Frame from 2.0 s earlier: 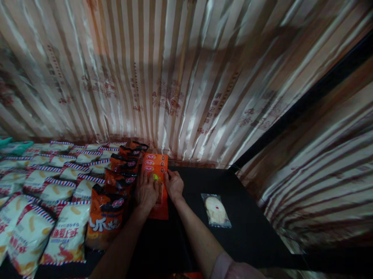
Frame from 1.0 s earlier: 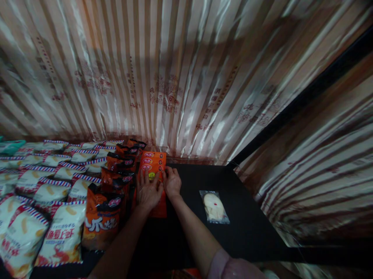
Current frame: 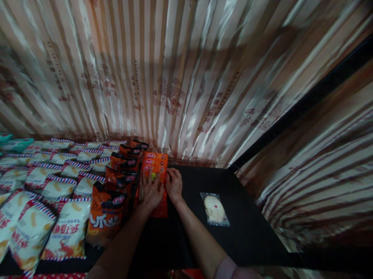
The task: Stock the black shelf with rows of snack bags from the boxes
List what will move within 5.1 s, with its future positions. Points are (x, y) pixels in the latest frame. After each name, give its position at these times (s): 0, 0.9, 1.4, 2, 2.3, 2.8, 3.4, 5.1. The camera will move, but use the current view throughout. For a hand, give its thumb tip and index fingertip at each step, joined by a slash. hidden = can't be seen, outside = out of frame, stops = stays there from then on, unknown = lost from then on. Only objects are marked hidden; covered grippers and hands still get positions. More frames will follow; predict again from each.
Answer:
left hand: (161, 184)/(160, 172) (162, 183)/(159, 173) (161, 181)/(159, 172) (161, 182)/(163, 175) (161, 182)/(163, 175) (161, 181)/(164, 176) (176, 208)/(177, 201) outside
right hand: (169, 176)/(166, 169) (171, 194)/(165, 183) (178, 201)/(169, 194) (178, 204)/(170, 199) (178, 204)/(170, 198) (179, 204)/(171, 198) (180, 215)/(172, 207) outside/(183, 267)

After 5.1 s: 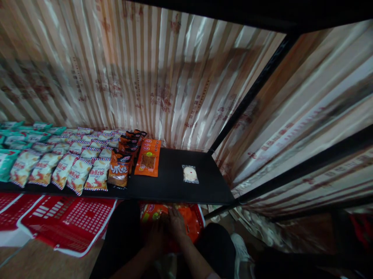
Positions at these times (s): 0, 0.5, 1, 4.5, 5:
right hand: (170, 219)/(169, 209) (168, 216)/(167, 210) (167, 217)/(169, 213) (169, 216)/(166, 213) (168, 209)/(166, 209)

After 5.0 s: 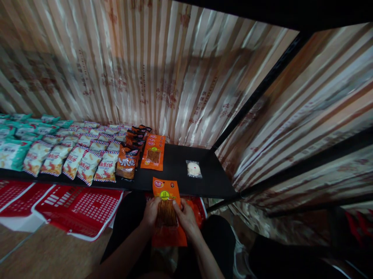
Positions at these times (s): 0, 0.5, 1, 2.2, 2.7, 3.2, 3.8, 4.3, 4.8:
orange spicy strip snack packet: (167, 209) (163, 202) (159, 194) (153, 178) (153, 174) (154, 171) (154, 166) (155, 162) (154, 159)
left hand: (161, 198)/(162, 203) (160, 197)/(163, 195) (154, 192)/(155, 190) (146, 177)/(149, 173) unknown
right hand: (174, 200)/(172, 201) (173, 196)/(172, 198) (169, 189)/(169, 192) (163, 176)/(164, 171) (163, 171)/(162, 167) (162, 168)/(162, 163) (162, 164)/(162, 159) (162, 161)/(163, 156) (161, 158)/(163, 154)

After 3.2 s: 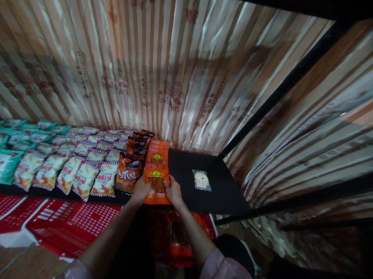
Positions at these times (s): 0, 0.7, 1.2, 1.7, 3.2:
orange spicy strip snack packet: (157, 184) (157, 177) (158, 172) stops
right hand: (166, 181)/(166, 175) (165, 175)/(166, 169) (166, 171)/(167, 166) (165, 168)/(166, 164) (165, 167)/(167, 164)

